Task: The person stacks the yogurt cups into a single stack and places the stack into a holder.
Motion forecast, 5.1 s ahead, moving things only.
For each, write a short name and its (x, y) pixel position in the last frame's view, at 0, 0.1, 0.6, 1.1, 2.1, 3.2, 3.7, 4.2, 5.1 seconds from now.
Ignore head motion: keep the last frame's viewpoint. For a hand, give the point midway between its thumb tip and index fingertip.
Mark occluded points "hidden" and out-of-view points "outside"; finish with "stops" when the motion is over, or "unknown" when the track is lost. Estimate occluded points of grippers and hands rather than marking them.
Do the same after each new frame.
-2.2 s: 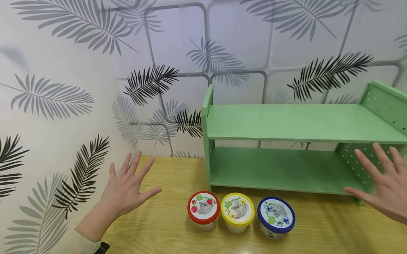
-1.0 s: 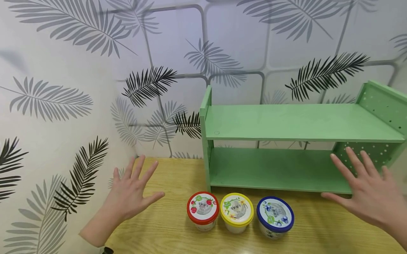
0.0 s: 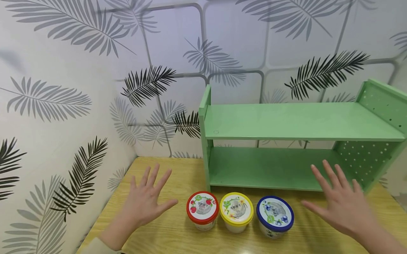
yogurt cup with red lid: (203, 210) (203, 210) (203, 210) (203, 210) (203, 210) (203, 210) (202, 210) (196, 201) (214, 182)
right hand: (299, 179) (298, 180) (289, 188) (286, 198) (279, 212) stops

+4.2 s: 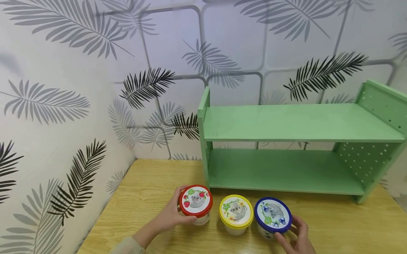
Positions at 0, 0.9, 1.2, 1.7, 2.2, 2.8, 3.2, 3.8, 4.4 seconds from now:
yogurt cup with red lid: (196, 204) (213, 185) (224, 183) (244, 184) (263, 189) (273, 199) stops
yogurt cup with blue lid: (273, 218) (272, 217) (272, 217) (272, 218) (272, 221) (272, 228) stops
left hand: (196, 193) (211, 176) (222, 174) (239, 175) (255, 178) (263, 186) (264, 186) (255, 186) (232, 187)

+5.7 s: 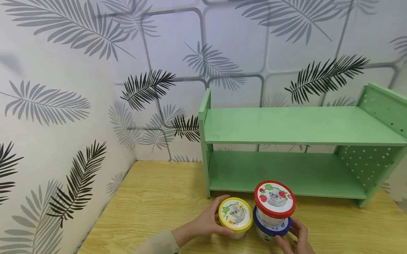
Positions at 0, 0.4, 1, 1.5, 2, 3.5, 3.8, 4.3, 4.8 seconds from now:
yogurt cup with yellow lid: (235, 217) (235, 218) (233, 218) (224, 202) (222, 181) (264, 168) (270, 175) (278, 183) (282, 188)
left hand: (231, 204) (232, 205) (230, 206) (221, 192) (220, 173) (256, 159) (261, 164) (268, 170) (271, 174)

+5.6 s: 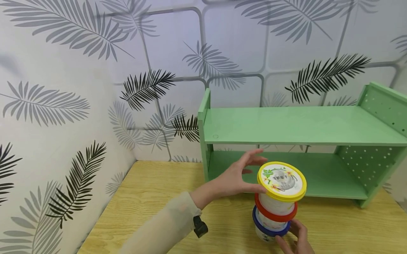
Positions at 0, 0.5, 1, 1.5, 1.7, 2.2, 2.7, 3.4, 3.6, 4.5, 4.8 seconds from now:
yogurt cup with red lid: (275, 217) (275, 217) (275, 217) (275, 217) (275, 217) (275, 217) (274, 216) (279, 218) (280, 216) (289, 196) (295, 181)
yogurt cup with yellow lid: (281, 187) (281, 187) (281, 187) (281, 187) (281, 187) (281, 187) (280, 186) (285, 186) (288, 184) (305, 165) (314, 150)
yogurt cup with blue lid: (271, 233) (271, 233) (270, 233) (271, 232) (270, 233) (270, 232) (270, 231) (275, 232) (276, 230) (286, 216) (292, 204)
left hand: (261, 165) (227, 128) (200, 105) (205, 117) stops
right hand: (277, 216) (277, 216) (277, 216) (277, 216) (276, 216) (272, 214) (268, 212) (272, 212) (273, 210) (284, 197) (290, 185)

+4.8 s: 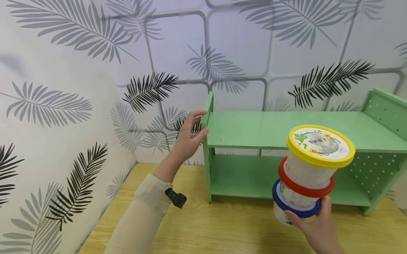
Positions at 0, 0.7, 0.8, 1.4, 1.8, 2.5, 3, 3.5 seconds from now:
yogurt cup with red lid: (303, 190) (321, 145) (322, 139) (324, 106) (314, 103) (303, 99) (296, 95) (291, 93)
yogurt cup with yellow lid: (317, 155) (340, 101) (341, 95) (345, 56) (329, 55) (314, 57) (306, 54) (300, 53)
yogurt cup with blue lid: (294, 210) (306, 176) (308, 169) (310, 143) (303, 137) (294, 132) (289, 128) (285, 123)
right hand: (292, 191) (304, 157) (305, 153) (308, 126) (302, 121) (294, 118) (288, 114) (284, 110)

